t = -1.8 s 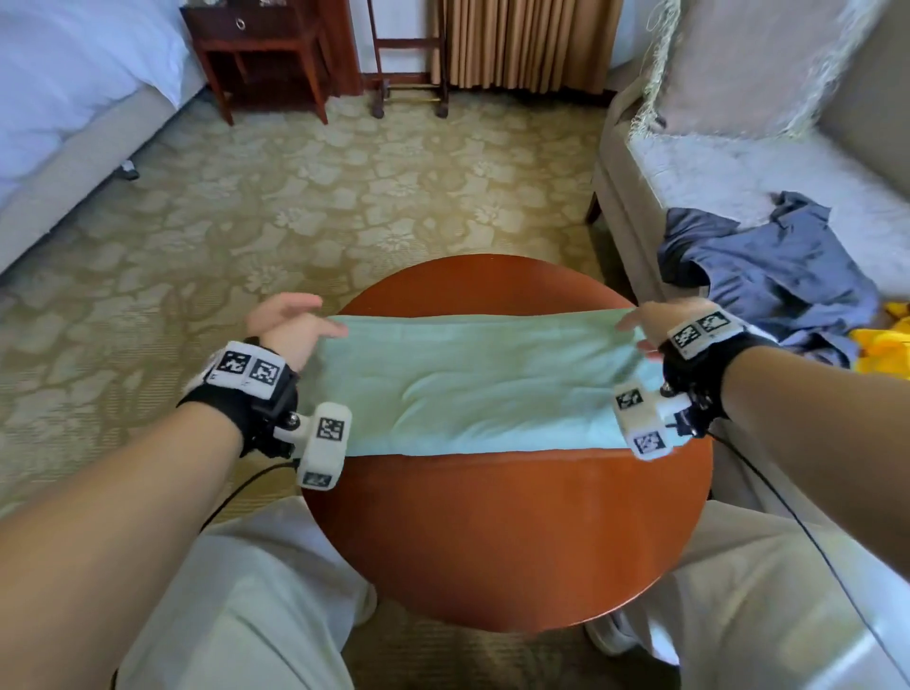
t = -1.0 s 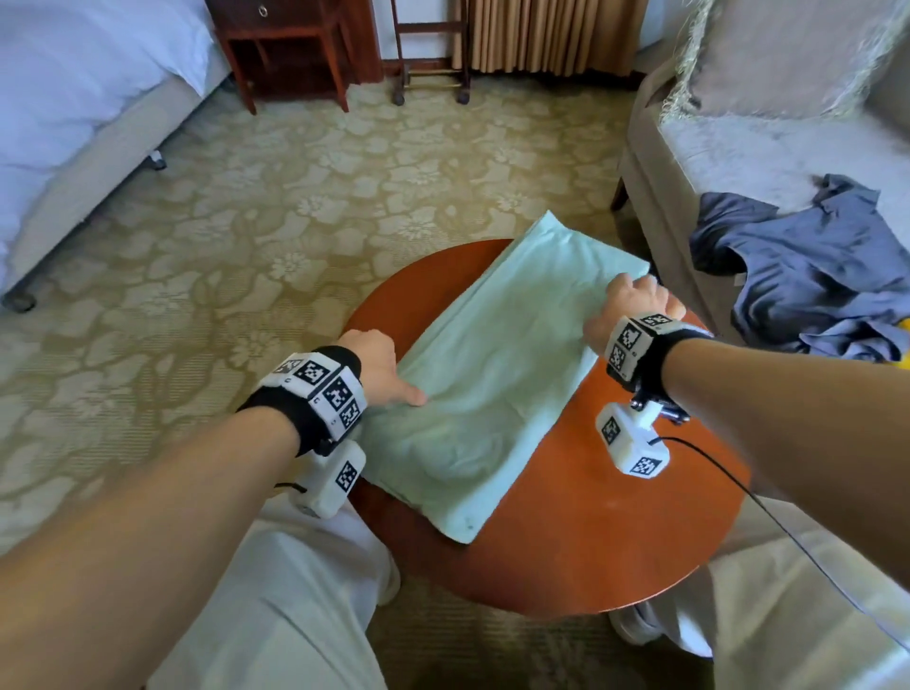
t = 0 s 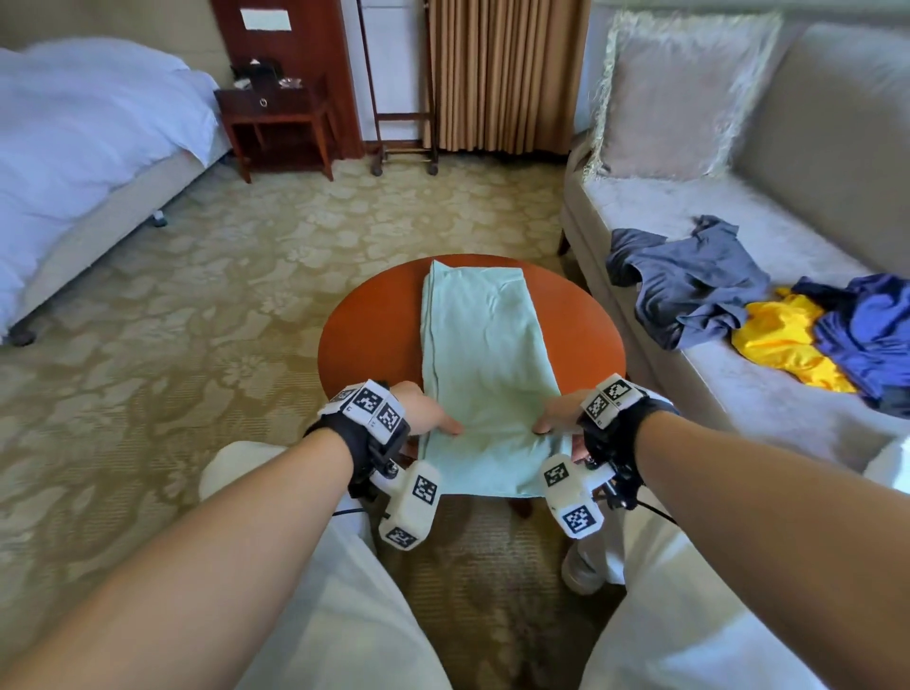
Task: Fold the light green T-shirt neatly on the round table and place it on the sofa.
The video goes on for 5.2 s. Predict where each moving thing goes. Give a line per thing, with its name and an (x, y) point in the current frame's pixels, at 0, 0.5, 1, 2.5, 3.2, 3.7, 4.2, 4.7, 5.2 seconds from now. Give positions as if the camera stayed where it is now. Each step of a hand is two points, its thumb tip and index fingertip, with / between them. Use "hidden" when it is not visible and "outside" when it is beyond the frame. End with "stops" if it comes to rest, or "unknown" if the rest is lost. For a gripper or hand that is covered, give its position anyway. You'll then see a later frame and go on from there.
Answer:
light green T-shirt: (488, 373) (497, 339) (493, 328) (481, 322) (491, 346) (498, 358) (499, 337) (494, 334) (492, 339)
left hand: (469, 429)/(431, 419) (436, 329)/(448, 325) (434, 329)/(437, 293) (461, 295)/(430, 311) (460, 365)/(409, 361) (459, 373)/(433, 390) (455, 344)/(449, 336) (437, 343)/(434, 329) (437, 310)/(420, 329)
right hand: (540, 426)/(539, 433) (550, 333)/(552, 323) (574, 319)/(556, 300) (519, 289)/(539, 310) unknown

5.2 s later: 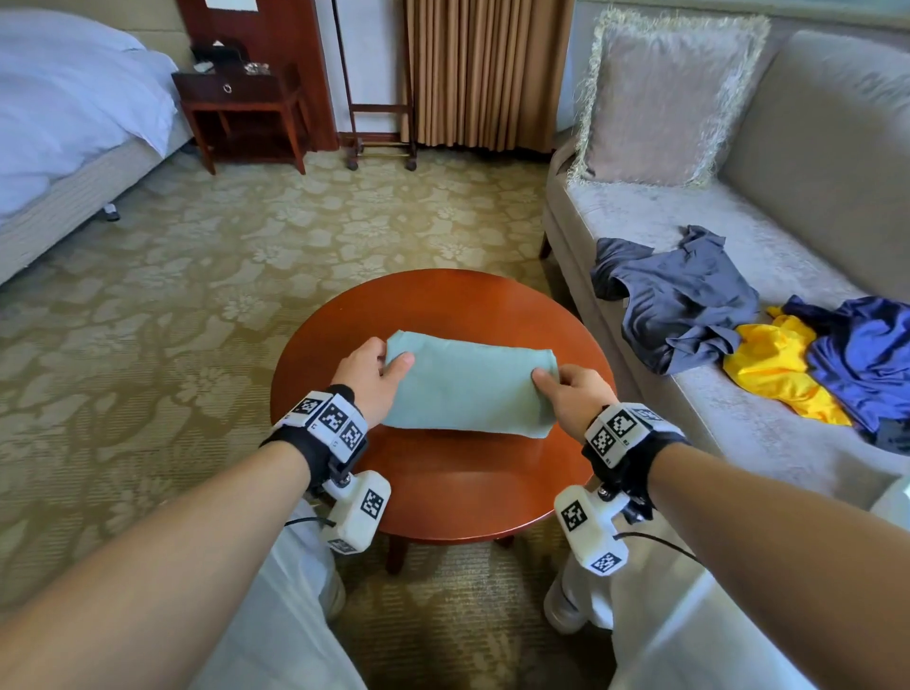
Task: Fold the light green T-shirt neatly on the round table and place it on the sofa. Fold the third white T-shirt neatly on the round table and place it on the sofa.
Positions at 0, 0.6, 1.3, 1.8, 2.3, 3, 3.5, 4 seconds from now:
light green T-shirt: (469, 386) (466, 400) (482, 430) (722, 403) outside outside outside outside
left hand: (408, 351)/(388, 373) (438, 362)/(392, 368) (465, 419)/(398, 400) (692, 380)/(630, 376) outside outside outside outside
right hand: (536, 368)/(541, 384) (511, 366)/(536, 343) (528, 421)/(544, 413) (788, 404)/(809, 429) outside outside outside outside

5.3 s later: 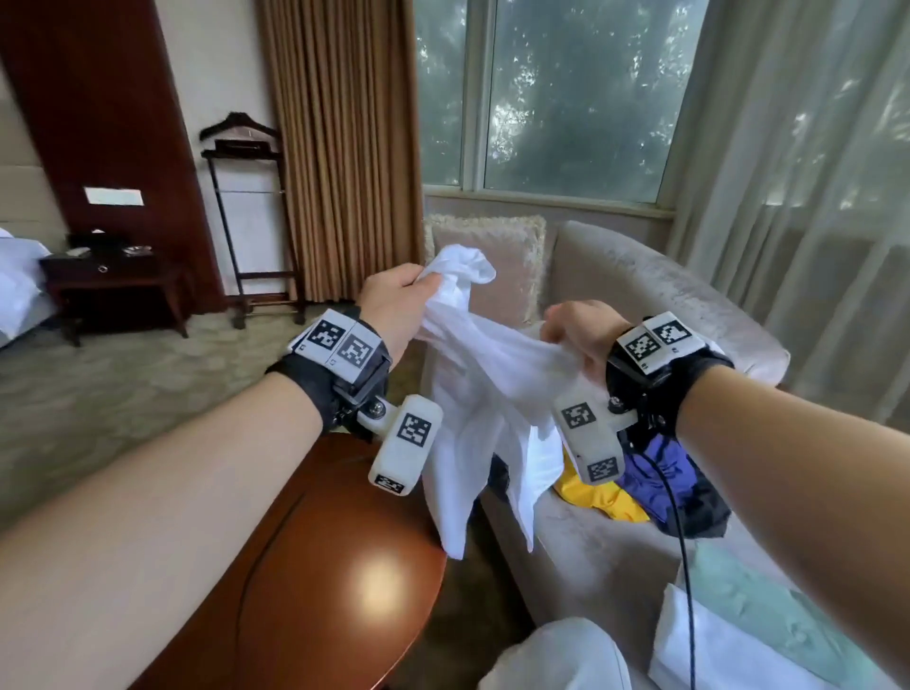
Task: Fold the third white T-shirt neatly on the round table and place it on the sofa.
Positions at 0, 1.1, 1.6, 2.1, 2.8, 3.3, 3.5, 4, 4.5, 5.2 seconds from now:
white T-shirt with "I'M OK" print: (483, 384) (206, 539) (122, 622) (237, 525) (238, 536) (258, 488) (255, 503) outside (160, 670) (245, 596)
left hand: (440, 280)/(452, 288) outside (10, 207)/outside (203, 451)/(196, 380) (140, 334)/(139, 365) (131, 427)/(117, 427) (21, 350)/(8, 368) unknown

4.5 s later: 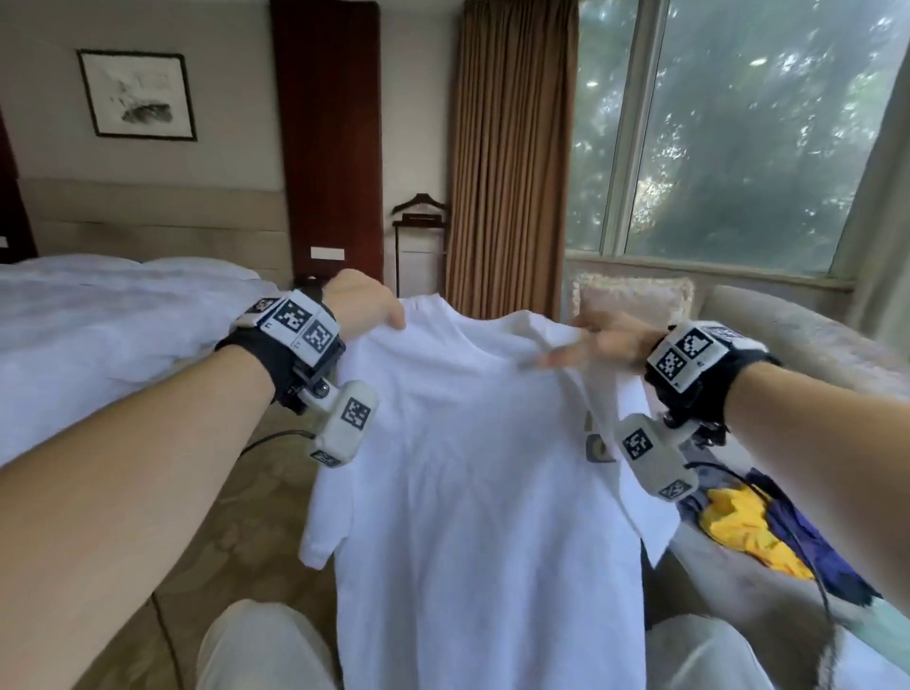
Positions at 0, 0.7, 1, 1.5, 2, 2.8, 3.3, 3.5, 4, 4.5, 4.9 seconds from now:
white T-shirt with "I'M OK" print: (483, 491) (457, 500) (456, 515) (458, 530) (471, 537) (476, 534) (470, 535) (470, 535) (473, 535) (469, 533) (446, 528)
left hand: (401, 317)/(382, 312) (399, 405)/(382, 422) (415, 431)/(397, 434) (424, 455)/(397, 447) (486, 483)/(465, 483) (516, 491)/(483, 467) (562, 516)/(541, 481) (565, 512)/(536, 474) (554, 528)/(535, 483) (412, 479)/(378, 476) (340, 499)/(345, 509)
right hand: (529, 364)/(562, 339) (548, 432)/(555, 436) (541, 452)/(550, 455) (525, 457)/(536, 466) (502, 494)/(535, 495) (613, 470)/(614, 465) (590, 515)/(597, 522) (592, 518)/(600, 526) (598, 490)/(628, 492) (476, 458)/(499, 463) (378, 496)/(393, 477)

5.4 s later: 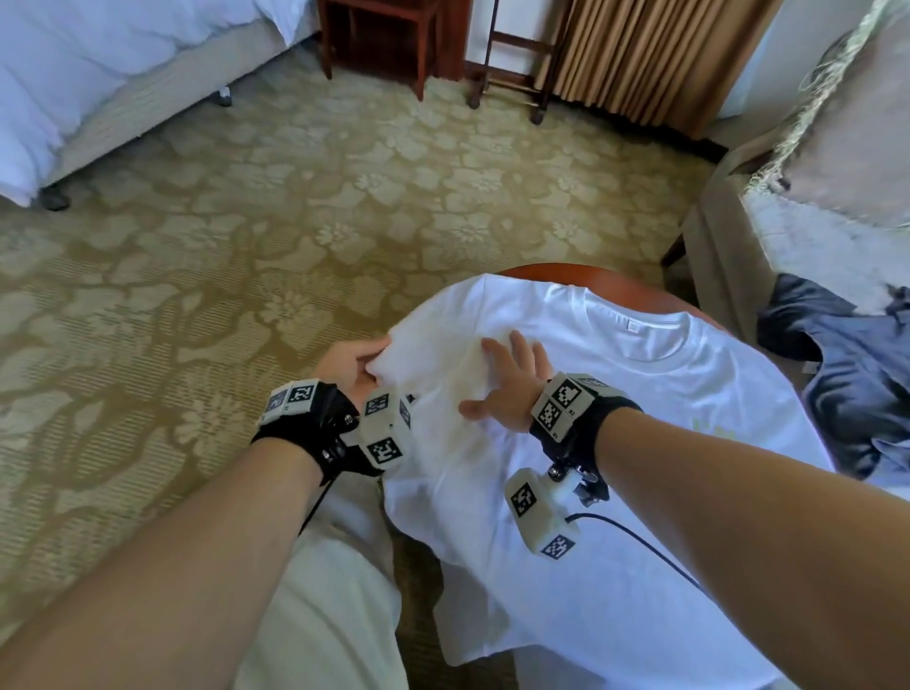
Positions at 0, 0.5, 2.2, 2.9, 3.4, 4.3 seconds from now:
white T-shirt with "I'M OK" print: (590, 477) (584, 481) (614, 492) (623, 472) (630, 457) (638, 480)
left hand: (392, 343)/(403, 352) (390, 361)/(389, 369) (637, 390)/(626, 386) (839, 443)/(837, 426) (847, 451)/(843, 430) (803, 395)/(778, 418)
right hand: (460, 406)/(485, 338) (456, 406)/(486, 336) (768, 411)/(779, 417) (843, 497)/(815, 519) (842, 481)/(851, 489) (782, 451)/(766, 433)

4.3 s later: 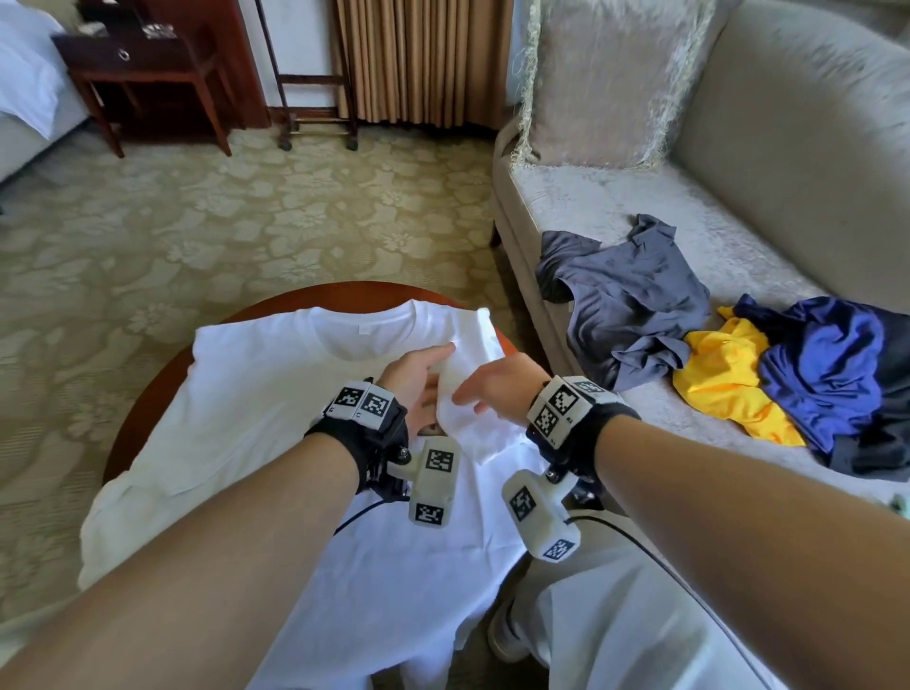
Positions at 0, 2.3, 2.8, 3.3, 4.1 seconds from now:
white T-shirt with "I'M OK" print: (334, 477) (333, 384) (337, 479) (331, 519) (345, 505)
left hand: (458, 347)/(464, 370) (178, 240)/(176, 227) (122, 375)/(122, 365) (124, 499)/(139, 484) (173, 379)/(159, 383)
right hand: (460, 400)/(461, 387) (463, 220)/(459, 221) unknown

